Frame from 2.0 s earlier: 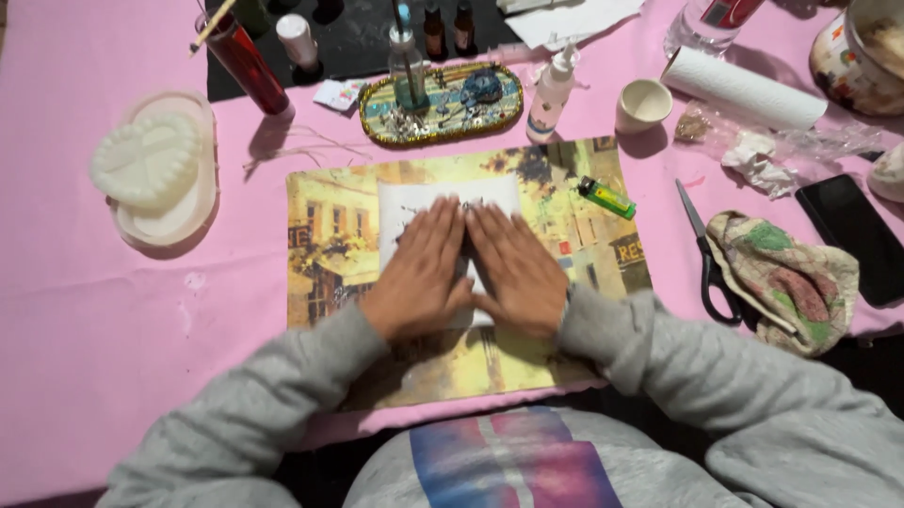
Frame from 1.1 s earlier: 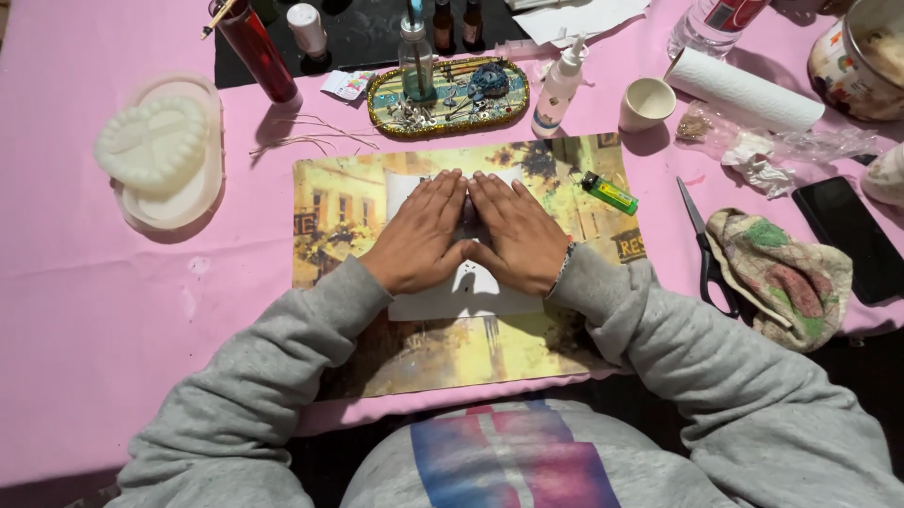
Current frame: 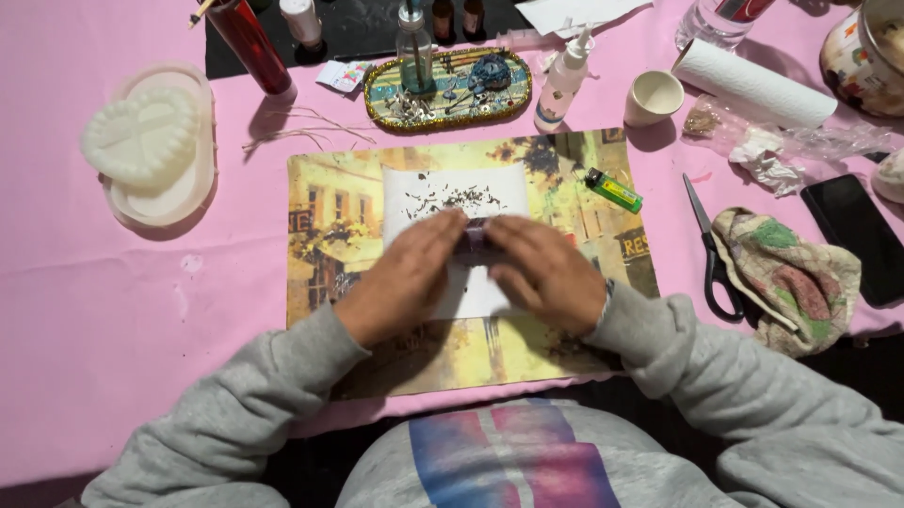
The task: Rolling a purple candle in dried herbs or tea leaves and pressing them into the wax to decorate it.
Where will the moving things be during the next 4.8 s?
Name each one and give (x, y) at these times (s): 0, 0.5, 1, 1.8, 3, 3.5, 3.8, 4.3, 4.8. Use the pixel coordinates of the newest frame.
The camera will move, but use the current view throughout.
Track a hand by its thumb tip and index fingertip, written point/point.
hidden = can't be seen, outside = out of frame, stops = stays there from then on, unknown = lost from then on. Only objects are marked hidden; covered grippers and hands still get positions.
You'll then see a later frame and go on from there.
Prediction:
purple pillar candle: (472, 234) (462, 208) (462, 218) (462, 227) stops
left hand: (441, 266)/(458, 217) (433, 230)/(437, 189) (434, 259)/(436, 211) (415, 250)/(435, 210) (392, 164)/(448, 199) (380, 165)/(448, 206) (378, 171)/(458, 214) (427, 213)/(456, 215) (419, 257)/(418, 212)
right hand: (491, 285)/(488, 228) (489, 230)/(482, 184) (489, 273)/(487, 213) (489, 273)/(488, 217) (464, 292)/(456, 223) (454, 349)/(431, 252) (454, 324)/(448, 231) (474, 259)/(464, 214) (494, 254)/(492, 207)

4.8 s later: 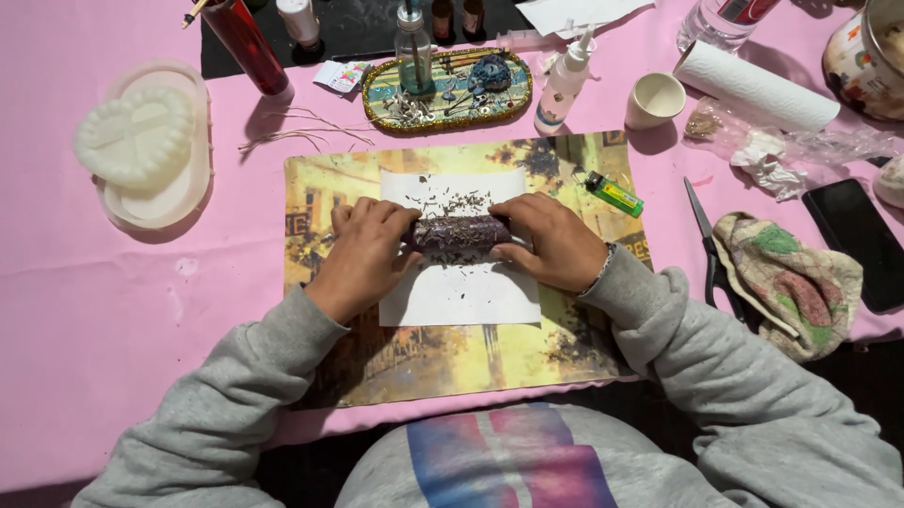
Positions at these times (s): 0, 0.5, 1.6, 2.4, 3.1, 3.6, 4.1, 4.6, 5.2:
purple pillar candle: (459, 234) (465, 231) (470, 213) (471, 215) (466, 220) (474, 215) stops
left hand: (418, 260)/(418, 215) (436, 255)/(446, 207) (444, 245)/(423, 219) (475, 190)/(467, 181) (471, 203)/(462, 187) (474, 198)/(459, 189) stops
right hand: (495, 258)/(493, 210) (501, 257)/(487, 212) (483, 254)/(478, 209) (485, 256)/(461, 213) (487, 253)/(458, 213) (493, 259)/(481, 195) (466, 288)/(496, 202) (474, 281)/(510, 194) (485, 280)/(510, 205)

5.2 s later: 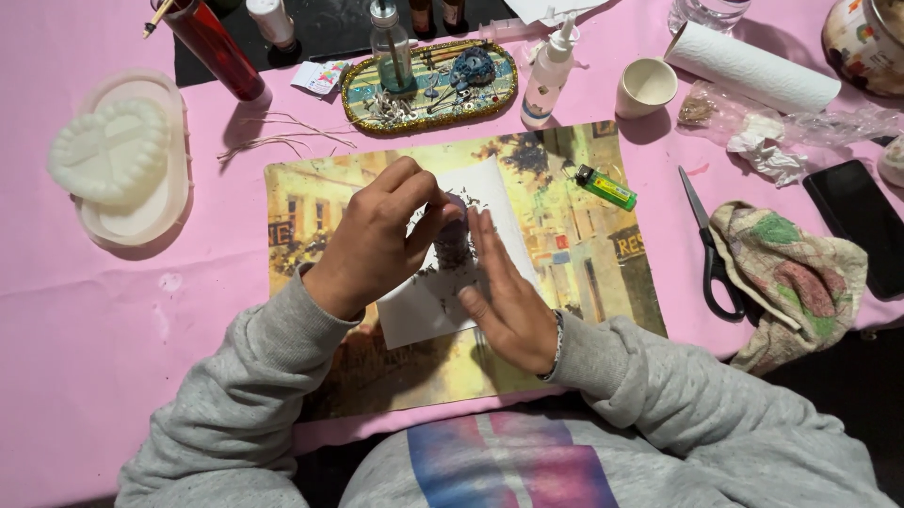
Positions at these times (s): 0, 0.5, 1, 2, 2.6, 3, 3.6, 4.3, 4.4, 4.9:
left hand: (451, 206)/(437, 204) (450, 212)/(435, 206) (451, 207)/(434, 202) (440, 199)/(421, 198) (423, 183)/(402, 184) (434, 192)/(419, 166) (451, 225)/(455, 172) (449, 223)/(433, 144) (458, 243)/(427, 134) (461, 241)/(428, 137)
right hand: (469, 289)/(492, 209) (487, 233)/(486, 206) (488, 268)/(475, 203) (482, 255)/(474, 191) (460, 264)/(476, 225) (440, 250)/(449, 202) (466, 261)/(441, 224) (463, 266)/(434, 220) (462, 270)/(435, 222) (459, 253)/(456, 201)

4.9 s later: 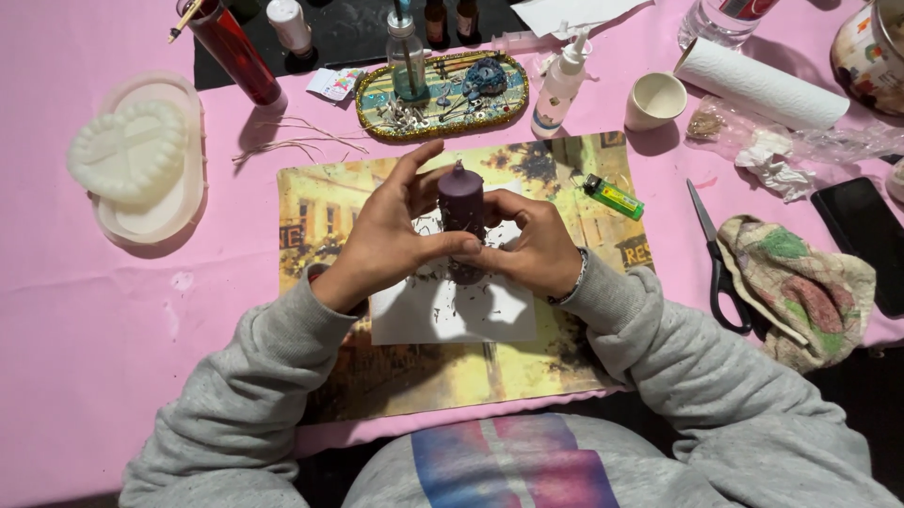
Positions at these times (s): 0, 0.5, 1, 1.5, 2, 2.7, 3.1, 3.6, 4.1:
purple pillar candle: (462, 224) (459, 231) (452, 225) (452, 225) (454, 212) (450, 213) (430, 201) (409, 185) (418, 193)
left hand: (471, 244)/(440, 142) (470, 216)/(463, 184) (456, 230)/(459, 184) (449, 231)/(466, 187) (463, 220)/(455, 171) (454, 210)/(449, 169) (425, 184)/(421, 151) (400, 155)/(397, 138) (409, 162)/(406, 147)
right hand: (468, 257)/(466, 206) (472, 256)/(455, 228) (484, 234)/(481, 189) (469, 239)/(477, 199) (463, 255)/(482, 180) (465, 272)/(477, 181) (489, 235)/(482, 177) (447, 299)/(454, 213) (451, 291)/(457, 204)

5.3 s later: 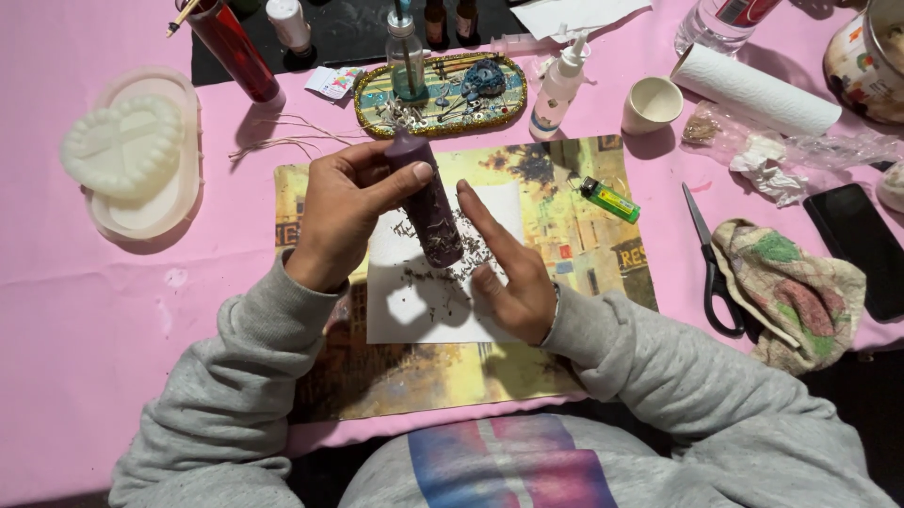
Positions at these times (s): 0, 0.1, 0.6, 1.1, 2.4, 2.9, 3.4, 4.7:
purple pillar candle: (427, 200) (432, 206) (429, 207) (437, 213) (458, 209) (469, 206) (467, 210) (462, 210)
left hand: (418, 173)/(419, 151) (425, 178)/(425, 154) (429, 180)/(426, 160) (437, 188)/(430, 162) (454, 217)/(424, 176) (433, 273)/(445, 256) (467, 230)/(429, 190) (464, 236)/(425, 222)
right hand: (471, 275)/(467, 194) (478, 262)/(468, 186) (447, 316)/(461, 210) (463, 311)/(461, 205) (461, 270)/(451, 228) (477, 267)/(452, 227) stops

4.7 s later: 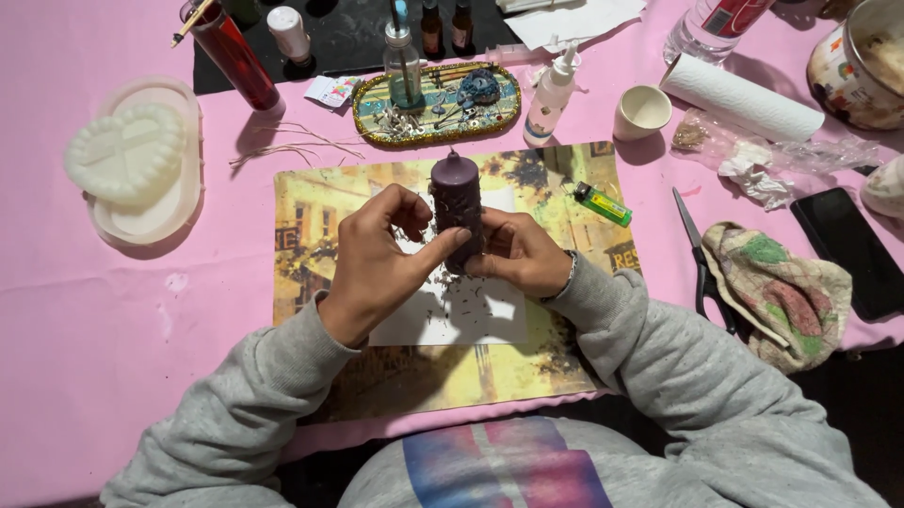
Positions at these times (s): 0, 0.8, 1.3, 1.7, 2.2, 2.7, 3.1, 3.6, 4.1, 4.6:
purple pillar candle: (458, 213) (459, 219) (472, 214) (466, 237) (468, 241) (465, 247) (463, 245) (473, 229) (476, 225) (456, 227)
left hand: (460, 237)/(422, 224) (404, 215)/(401, 209) (438, 263)/(440, 237) (441, 222)/(457, 162) (451, 237)/(473, 159) (451, 239)/(465, 168) (448, 241)/(469, 166) (431, 251)/(426, 252) (441, 264)/(430, 222) (434, 236)/(429, 182)
right hand: (470, 267)/(451, 232) (471, 269)/(447, 235) (489, 267)/(453, 238) (493, 284)/(449, 258) (496, 294)/(449, 270) (492, 299)/(447, 280) (491, 294)/(445, 271) (499, 279)/(457, 259) (503, 274)/(453, 245) (478, 267)/(458, 226)

